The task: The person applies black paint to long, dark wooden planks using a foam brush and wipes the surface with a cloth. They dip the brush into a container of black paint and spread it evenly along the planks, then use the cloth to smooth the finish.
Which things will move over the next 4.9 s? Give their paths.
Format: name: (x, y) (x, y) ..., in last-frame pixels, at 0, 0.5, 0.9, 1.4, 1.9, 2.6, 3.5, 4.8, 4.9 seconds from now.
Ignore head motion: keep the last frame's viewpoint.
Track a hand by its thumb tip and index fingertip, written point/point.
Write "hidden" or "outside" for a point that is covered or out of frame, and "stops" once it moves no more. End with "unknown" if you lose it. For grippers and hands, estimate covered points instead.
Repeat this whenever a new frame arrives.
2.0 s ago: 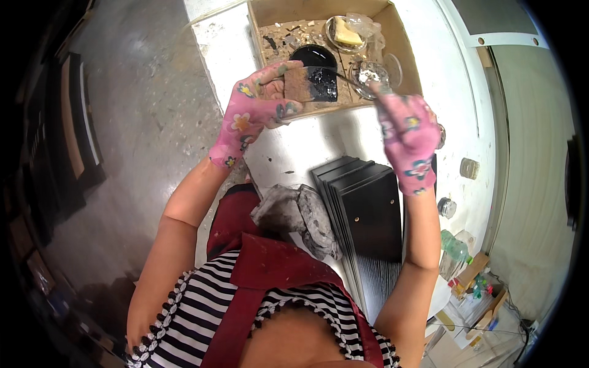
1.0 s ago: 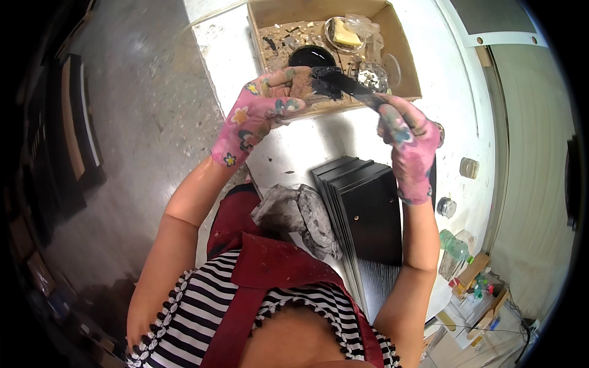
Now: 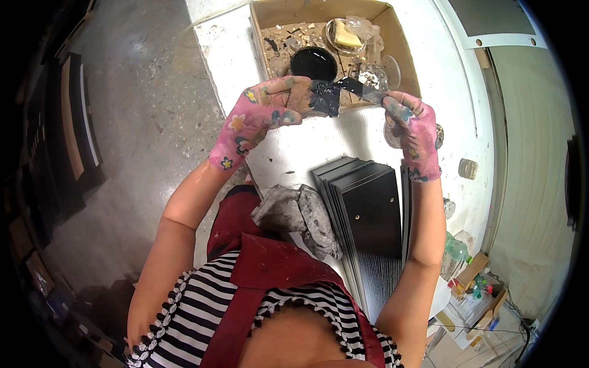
small brown applicator block with black tip: (314, 98) (315, 95) (322, 101) (322, 104) (323, 103) (313, 88) (324, 106) (320, 107) (323, 110)
narrow metal spatula: (364, 91) (368, 98) (363, 97) (372, 96) (361, 112) (354, 122) (365, 105) (379, 109) (359, 119)
left hand: (300, 115)/(305, 83) (305, 117)/(304, 76) (310, 124)/(311, 80) (307, 128)/(313, 81) (306, 126)/(311, 78) (304, 112)/(301, 71) (312, 128)/(310, 77) (308, 130)/(313, 84) (311, 129)/(316, 83)
right hand: (385, 99)/(380, 97) (389, 111)/(383, 107) (386, 109)/(380, 105) (390, 108)/(386, 105) (384, 113)/(380, 109) (383, 146)/(375, 122) (390, 115)/(382, 107) (399, 118)/(395, 115) (385, 122)/(380, 118)

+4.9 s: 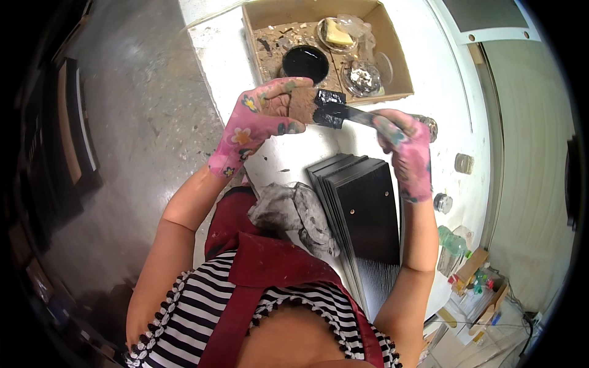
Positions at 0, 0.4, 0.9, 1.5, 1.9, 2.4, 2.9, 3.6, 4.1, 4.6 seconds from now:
small brown applicator block with black tip: (316, 107) (312, 106) (313, 111) (312, 109) (305, 100) (282, 109) (274, 112) (243, 129) (219, 141) (298, 220)
narrow metal spatula: (352, 114) (364, 99) (363, 97) (347, 119) (382, 78) (361, 75) (351, 78) stops
brown-stained clear jar: (429, 128) (429, 128) (429, 128) (429, 128) (429, 128) (429, 128) (429, 128) (362, 74) (300, 62) (297, 59)
left hand: (304, 126)/(308, 81) (299, 129)/(303, 82) (299, 131)/(306, 87) (299, 131)/(303, 86) (299, 126)/(295, 80) (279, 135)/(268, 90) (269, 140)/(259, 96) (234, 154)/(226, 117) (212, 165)/(207, 129) (281, 253)/(295, 192)
right hand: (377, 117)/(373, 114) (388, 111)/(382, 107) (383, 108)/(377, 107) (372, 121)/(367, 119) (399, 90)/(396, 86) (380, 82)/(376, 75) (404, 95)/(411, 82) (387, 75)/(412, 30) (315, 47)/(324, 8) (283, 250)/(304, 205)

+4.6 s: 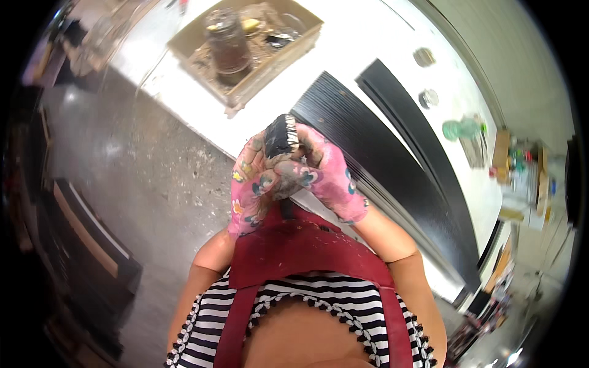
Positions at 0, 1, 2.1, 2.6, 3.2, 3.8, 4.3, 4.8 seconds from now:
small brown applicator block with black tip: (279, 143) (438, 200) (451, 206) (453, 204) (419, 116) (281, 97) (345, 51) (402, 140)
crumpled gray cloth: (297, 177) (294, 183) (263, 82) (403, 184) (393, 185) (394, 184) (398, 187) (319, 78)
left hand: (275, 172)/(271, 131) (285, 178)/(274, 164) (242, 83)/(252, 53) (406, 218)/(423, 191) (391, 193)/(398, 173) (395, 196)/(400, 175) (394, 195)/(402, 175) (318, 81)/(307, 56)
right hand: (278, 172)/(277, 129) (452, 206)/(432, 192) (465, 211)/(443, 186) (467, 211)/(446, 184) (421, 132)/(410, 98) (292, 105)/(285, 78) (346, 58)/(347, 41) (403, 154)/(409, 130)

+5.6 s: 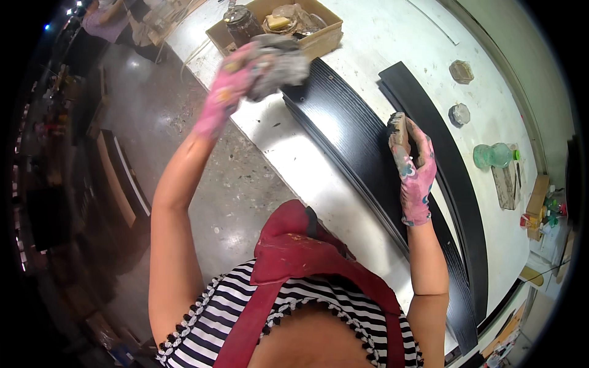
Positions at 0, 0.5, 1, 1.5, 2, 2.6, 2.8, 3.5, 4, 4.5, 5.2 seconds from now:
small brown applicator block with black tip: (399, 131) (396, 131) (402, 131) (336, 54) (337, 65) (419, 159) (433, 180) (455, 232) (470, 275) (476, 291) (472, 275)
crumpled gray cloth: (278, 64) (308, 59) (288, 128) (356, 162) (355, 164) (350, 160) (350, 158) (346, 153) (429, 280) (430, 303) (425, 293)
left hand: (272, 62)/(269, 50) (291, 54)/(301, 46) (283, 133)/(292, 108) (343, 174)/(362, 153) (341, 175)/(363, 154) (336, 170)/(353, 153) (334, 165)/(353, 149) (333, 156)/(346, 139) (419, 284)/(435, 271) (421, 306)/(438, 301) (412, 296)/(430, 290)
right hand: (394, 146)/(407, 121) (393, 145)/(405, 119) (399, 145)/(411, 119) (338, 58)/(350, 51) (340, 69)/(351, 60) (419, 171)/(428, 159) (431, 193)/(441, 181) (453, 240)/(463, 231) (466, 283)/(476, 275) (472, 298)/(481, 291) (466, 281)/(474, 276)

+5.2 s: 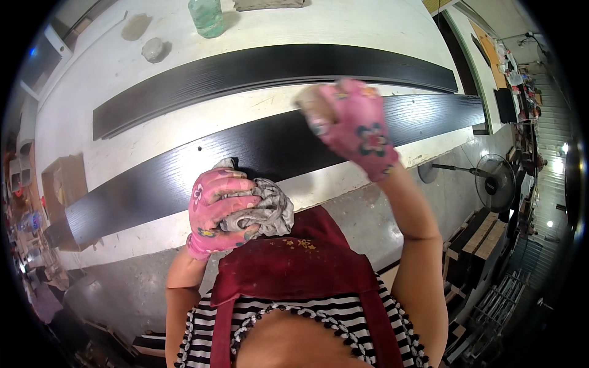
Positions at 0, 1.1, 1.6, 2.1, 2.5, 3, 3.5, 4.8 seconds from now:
small brown applicator block with black tip: (314, 101) (390, 87) (422, 96) (426, 95) (393, 94) (388, 93) (385, 93) (404, 92)
crumpled gray cloth: (261, 208) (315, 183) (339, 169) (341, 170) stops
left hand: (256, 226)/(256, 202) (313, 198)/(304, 168) (332, 185)/(338, 160) (333, 186)/(339, 161) (335, 184)/(343, 162) stops
right hand: (317, 115)/(321, 95) (393, 98)/(401, 88) (423, 103)/(428, 87) (425, 99)/(429, 90) (394, 101)/(399, 87) (386, 101)/(392, 88) (385, 99)/(391, 90) (400, 98)/(406, 90)

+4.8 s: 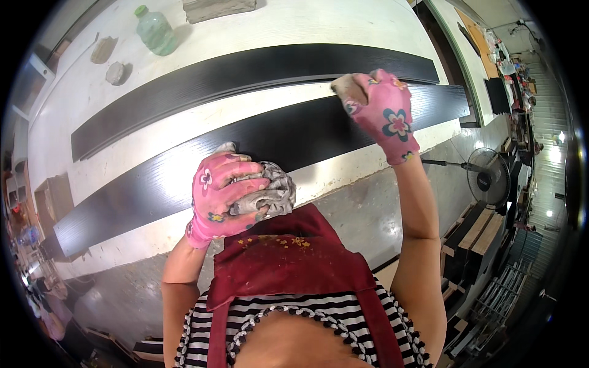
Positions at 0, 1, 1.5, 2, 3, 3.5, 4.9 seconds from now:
small brown applicator block with black tip: (349, 89) (357, 93) (343, 95) (351, 95) (276, 120) (276, 112) (405, 90)
crumpled gray cloth: (266, 190) (265, 190) (265, 189) (265, 190) (264, 201) (267, 205) (309, 184)
left hand: (262, 207)/(265, 183) (259, 210)/(264, 183) (256, 210)/(264, 181) (256, 213)/(264, 182) (255, 219)/(263, 191) (255, 225)/(265, 196) (306, 201)/(308, 173)
right hand: (343, 97)/(353, 86) (374, 105)/(356, 75) (359, 101)/(333, 78) (364, 105)/(341, 80) (295, 123)/(268, 103) (289, 117)/(268, 94) (415, 93)/(406, 75)

